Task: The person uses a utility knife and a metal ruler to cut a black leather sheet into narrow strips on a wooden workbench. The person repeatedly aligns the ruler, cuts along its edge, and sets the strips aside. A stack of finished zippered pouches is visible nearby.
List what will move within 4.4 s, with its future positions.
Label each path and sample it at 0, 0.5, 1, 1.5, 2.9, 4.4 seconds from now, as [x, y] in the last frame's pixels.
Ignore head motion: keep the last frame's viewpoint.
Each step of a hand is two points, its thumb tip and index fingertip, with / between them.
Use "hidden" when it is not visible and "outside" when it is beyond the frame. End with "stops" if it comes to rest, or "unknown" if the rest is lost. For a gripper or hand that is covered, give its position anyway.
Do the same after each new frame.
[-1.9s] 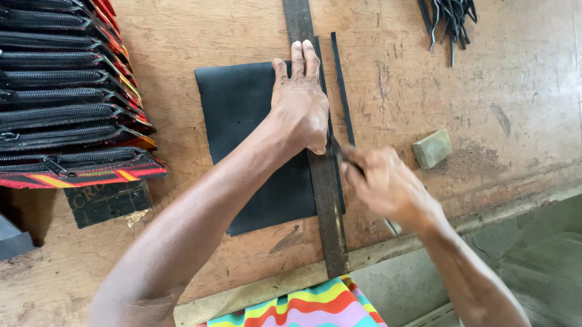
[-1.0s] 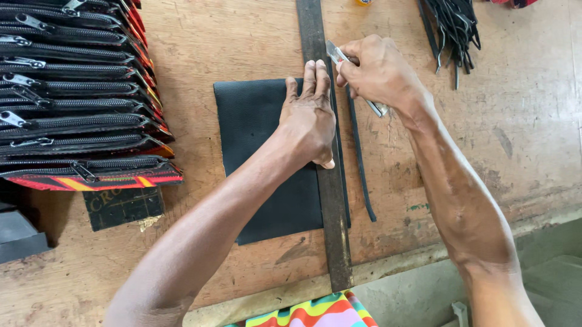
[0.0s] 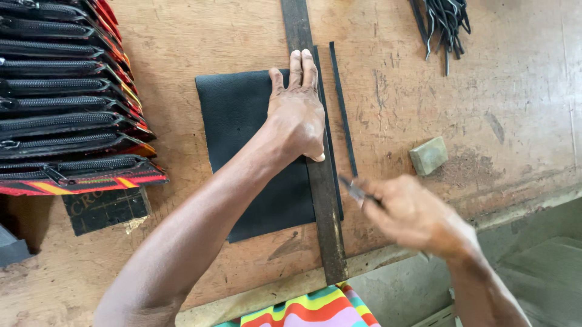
utility knife: [373, 205] [340, 63] [348, 103] [373, 203] [340, 55] [363, 192]
left hand: [311, 159]/[304, 96] [314, 159]/[306, 79] [314, 159]/[311, 70] [314, 161]/[304, 90] [317, 162]/[305, 75] [319, 162]/[307, 70]
right hand: [368, 200]/[353, 180] [329, 48]/[319, 50] [339, 90]/[335, 96] [358, 198]/[358, 199] [327, 40]/[324, 46] [352, 182]/[345, 171]

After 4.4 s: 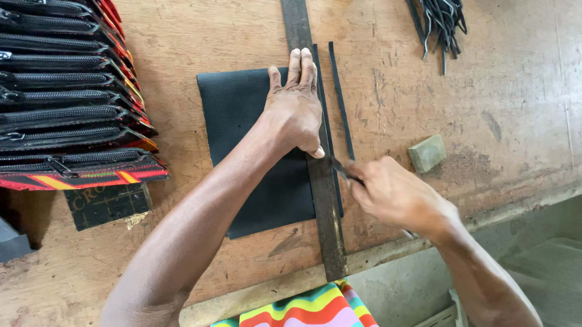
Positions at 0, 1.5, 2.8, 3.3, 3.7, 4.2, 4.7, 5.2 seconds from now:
utility knife: [362, 187] [361, 22] [343, 33] [356, 29] [394, 84] [362, 163] [353, 164] [359, 218]
left hand: [318, 159]/[307, 68] [322, 159]/[311, 60] [322, 158]/[310, 61] [321, 158]/[311, 61] [320, 157]/[312, 88] [329, 219]/[322, 138] [323, 215]/[316, 160] [323, 192]/[315, 159]
right hand: [352, 177]/[345, 167] [339, 18]/outside [326, 36]/[329, 8] [345, 35]/[354, 15] [383, 74]/[382, 72] [359, 165]/[358, 162] [354, 167]/[348, 166] [357, 219]/[357, 213]

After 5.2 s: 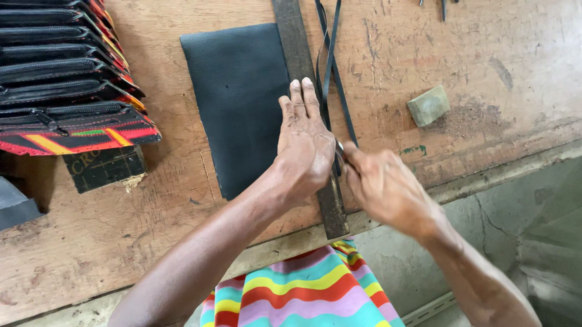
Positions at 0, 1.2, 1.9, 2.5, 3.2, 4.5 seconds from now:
utility knife: [351, 166] [341, 103] [366, 218] [343, 100] [357, 189] [363, 165]
left hand: [316, 147]/[307, 115] [307, 157]/[310, 124] [312, 154]/[307, 140] [312, 148]/[306, 123] [313, 154]/[308, 137] [321, 173]/[311, 104]
right hand: [348, 166]/[349, 163] [333, 103]/[330, 94] [361, 218]/[361, 196] [340, 100]/[339, 90] [354, 191]/[356, 179] [341, 176]/[364, 149]

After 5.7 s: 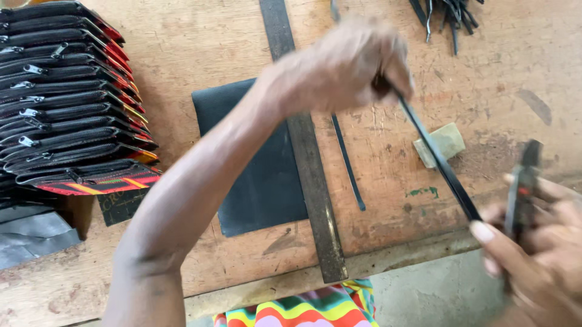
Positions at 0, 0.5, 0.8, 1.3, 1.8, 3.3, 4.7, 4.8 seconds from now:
utility knife: [521, 200] [396, 175] [398, 172] [396, 185] [380, 242] [341, 251] [346, 255] [345, 254]
folded black leather strip: [423, 134] [352, 105] stops
left hand: [395, 91]/[404, 96] [357, 29]/[358, 49] [334, 117]/[367, 97] [346, 165]/[377, 138] [345, 153]/[369, 127] [289, 134]/[283, 93] [292, 132]/[281, 91] [293, 132]/[282, 91]
right hand: [485, 233]/[516, 193] [377, 178]/[397, 158] [375, 180]/[400, 159] [374, 190]/[398, 170] [343, 258]/[380, 247] [315, 271]/[341, 240] [313, 265]/[342, 241] [312, 265]/[342, 243]

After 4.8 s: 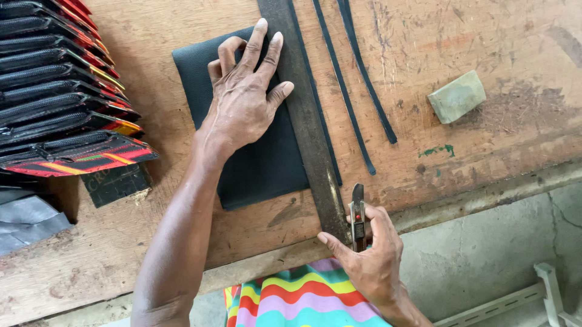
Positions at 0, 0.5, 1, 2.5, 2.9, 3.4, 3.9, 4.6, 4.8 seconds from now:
utility knife: [357, 222] [359, 221] [359, 221] [360, 219] [386, 219] [322, 34] [292, 0] [320, 69] [328, 117]
left hand: [293, 89]/[277, 41] [293, 89]/[277, 41] [307, 94]/[279, 30] [316, 135]/[281, 37] [311, 135]/[278, 33] [298, 125]/[271, 20] [295, 121]/[265, 17] [295, 123]/[277, 36] [295, 122]/[276, 49]
right hand: [322, 235]/[354, 211] [322, 235]/[353, 213] [323, 234]/[353, 213] [325, 235]/[352, 211] [382, 220]/[375, 203] [306, 18]/[310, 19] outside [306, 57]/[319, 68] [311, 105]/[313, 102]

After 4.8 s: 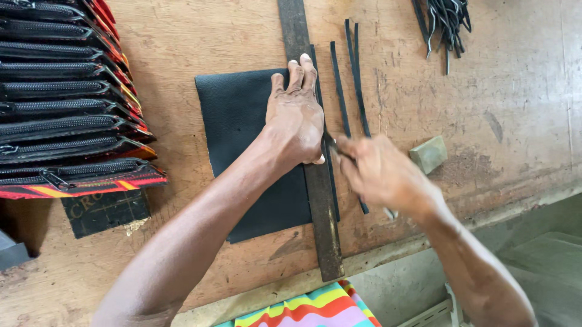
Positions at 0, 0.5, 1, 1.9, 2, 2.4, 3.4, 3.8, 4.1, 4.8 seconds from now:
utility knife: [354, 167] [364, 126] [339, 60] [359, 206] [375, 163] [341, 59] [356, 187] [376, 108] [329, 37] [329, 32]
left hand: [314, 164]/[302, 95] [317, 165]/[299, 95] [314, 165]/[305, 85] [315, 164]/[301, 101] [316, 164]/[303, 91] [317, 165]/[302, 84] [315, 163]/[302, 93] [316, 166]/[299, 91] [315, 165]/[302, 100] [320, 167]/[308, 68]
right hand: [342, 156]/[339, 151] [357, 114]/[348, 112] [323, 46]/[319, 49] [352, 198]/[342, 187] [361, 156]/[355, 153] [329, 43]/[322, 49] [347, 182]/[343, 171] [370, 127]/[372, 119] [320, 49]/[323, 11] [317, 39]/[319, 18]

